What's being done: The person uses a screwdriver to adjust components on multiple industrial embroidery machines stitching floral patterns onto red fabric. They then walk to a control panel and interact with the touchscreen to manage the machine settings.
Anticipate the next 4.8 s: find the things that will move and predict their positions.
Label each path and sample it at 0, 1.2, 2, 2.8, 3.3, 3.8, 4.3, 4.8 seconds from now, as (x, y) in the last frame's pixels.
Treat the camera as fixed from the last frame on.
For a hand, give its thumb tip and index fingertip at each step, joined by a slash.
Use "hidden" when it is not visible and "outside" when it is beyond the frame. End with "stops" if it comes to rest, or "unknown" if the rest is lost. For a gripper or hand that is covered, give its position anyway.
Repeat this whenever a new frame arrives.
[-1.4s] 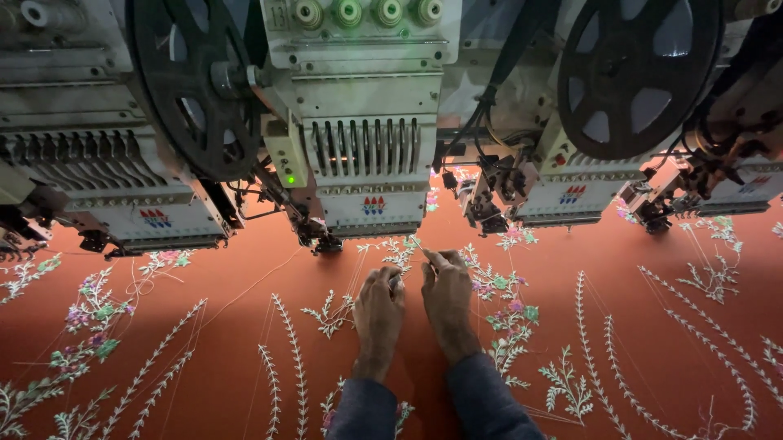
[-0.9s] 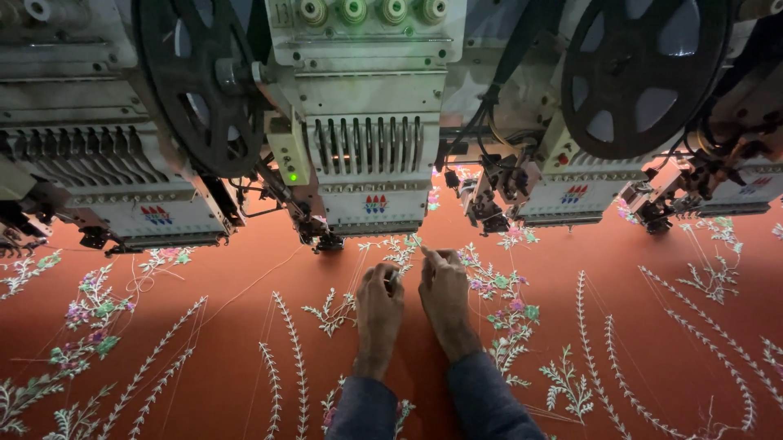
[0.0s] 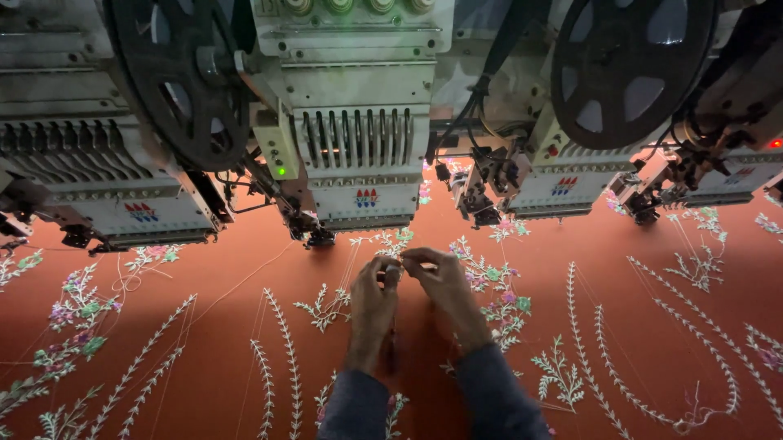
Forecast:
left hand: (395, 266)/(400, 263) (395, 266)/(399, 286) (387, 273)/(394, 263) (386, 249)/(389, 242) (390, 250)/(398, 235) (394, 249)/(397, 244) (393, 248)/(394, 250) (393, 249)/(393, 250)
right hand: (402, 261)/(401, 252) (414, 253)/(415, 249) (410, 234)/(414, 227) (406, 227)/(406, 220) (407, 229)/(410, 221) (405, 228)/(407, 222) (405, 231)/(405, 225) (401, 233)/(403, 227)

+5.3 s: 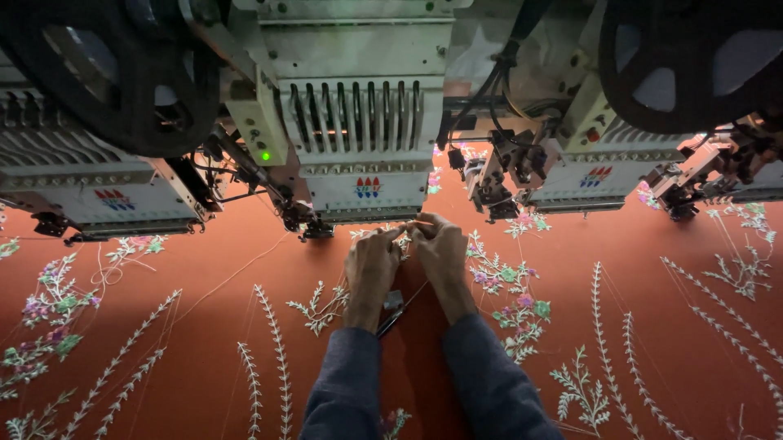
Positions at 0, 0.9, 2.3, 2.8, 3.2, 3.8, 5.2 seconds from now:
left hand: (396, 245)/(403, 231) (393, 246)/(402, 234) (394, 244)/(400, 233) (393, 243)/(401, 235) (393, 241)/(399, 232) (394, 242)/(402, 231) (394, 238)/(380, 229)
right hand: (408, 232)/(411, 218) (414, 236)/(420, 210) (413, 232)/(423, 212) stops

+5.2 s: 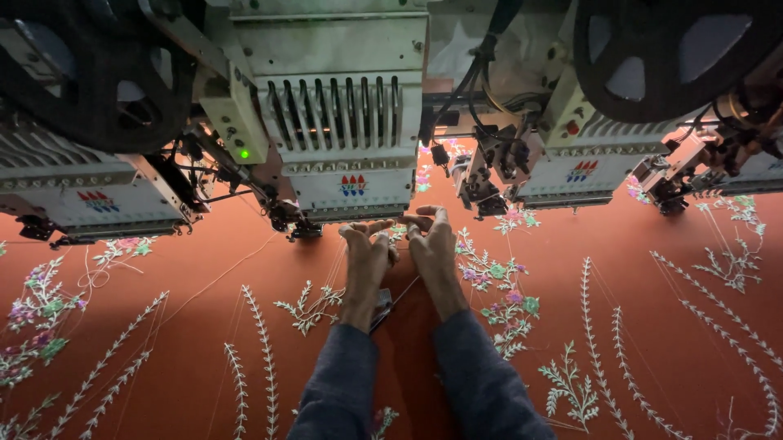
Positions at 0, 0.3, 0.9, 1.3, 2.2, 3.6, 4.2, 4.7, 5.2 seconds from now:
dark-handled screwdriver: (387, 310) (387, 310) (387, 310) (387, 310) (387, 310) (387, 310) (407, 289) (420, 278) (418, 248)
left hand: (382, 236)/(368, 227) (383, 239)/(370, 228) (390, 222)/(358, 214) (395, 221)/(346, 207) (388, 231)/(369, 218) (378, 236)/(368, 228) stops
right hand: (407, 226)/(414, 210) (408, 226)/(415, 211) (410, 226)/(416, 212) (411, 228)/(416, 213) (408, 230)/(412, 212) (394, 289)/(432, 285) (400, 266)/(425, 263) (403, 266)/(421, 261) (413, 256)/(413, 242)

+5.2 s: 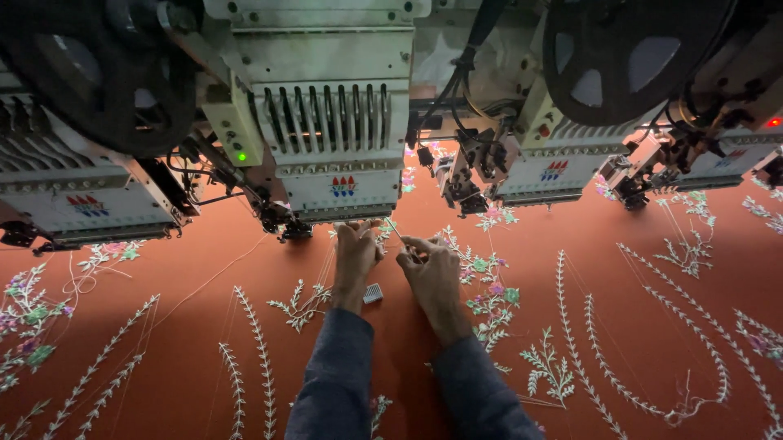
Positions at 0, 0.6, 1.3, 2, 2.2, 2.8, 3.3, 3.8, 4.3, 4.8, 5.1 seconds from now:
right hand: (402, 253)/(402, 240) (405, 256)/(405, 240) (401, 254)/(403, 243) (386, 245)/(411, 238) (398, 252)/(407, 248) (405, 238)/(397, 243) (398, 244)/(404, 247) (399, 234)/(398, 240) (399, 241)/(403, 242) (406, 234)/(392, 244) (402, 242)/(401, 236)

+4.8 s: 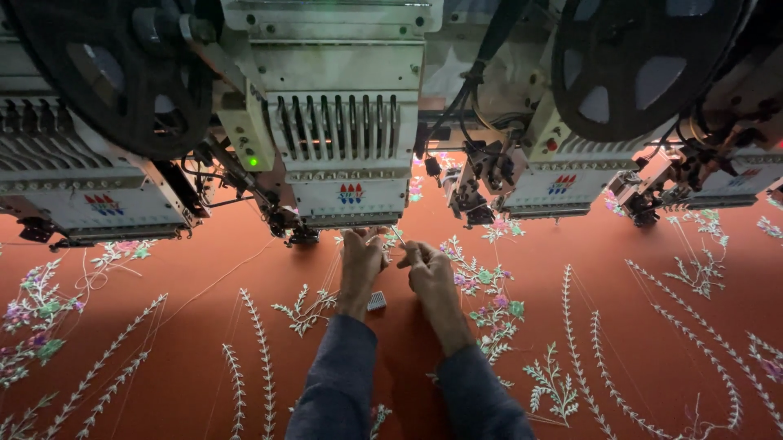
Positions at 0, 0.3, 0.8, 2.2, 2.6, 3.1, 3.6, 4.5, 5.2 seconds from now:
dark-handled screwdriver: (406, 246) (407, 248) hidden hidden hidden hidden (442, 347) hidden hidden
left hand: (375, 242)/(370, 234) (375, 243)/(369, 235) (376, 239)/(366, 223) (375, 244)/(364, 231) (379, 244)/(366, 222) (393, 311)/(376, 291) (388, 357)/(390, 333) outside unknown
right hand: (412, 242)/(397, 252) (407, 251)/(406, 245) (409, 251)/(396, 240) (412, 256)/(391, 238) (413, 249)/(397, 232) (413, 295)/(406, 270) (462, 397)/(443, 345) outside unknown

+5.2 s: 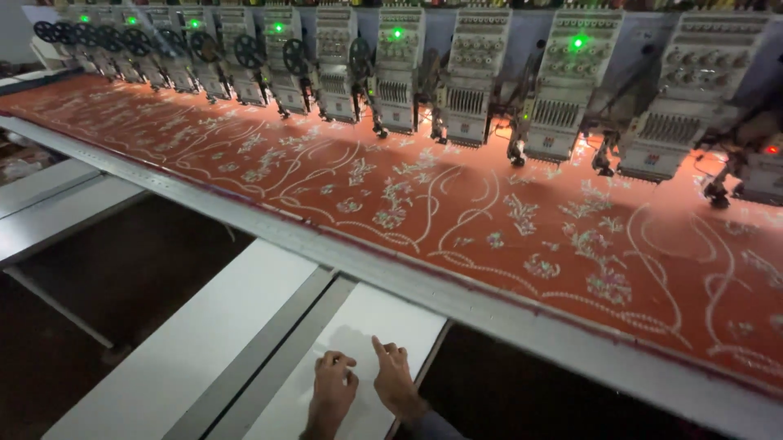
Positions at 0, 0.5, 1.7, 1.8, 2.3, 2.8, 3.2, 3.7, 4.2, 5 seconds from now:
left hand: (349, 373)/(355, 364) outside outside unknown
right hand: (393, 374)/(375, 336) outside/(314, 420) outside unknown

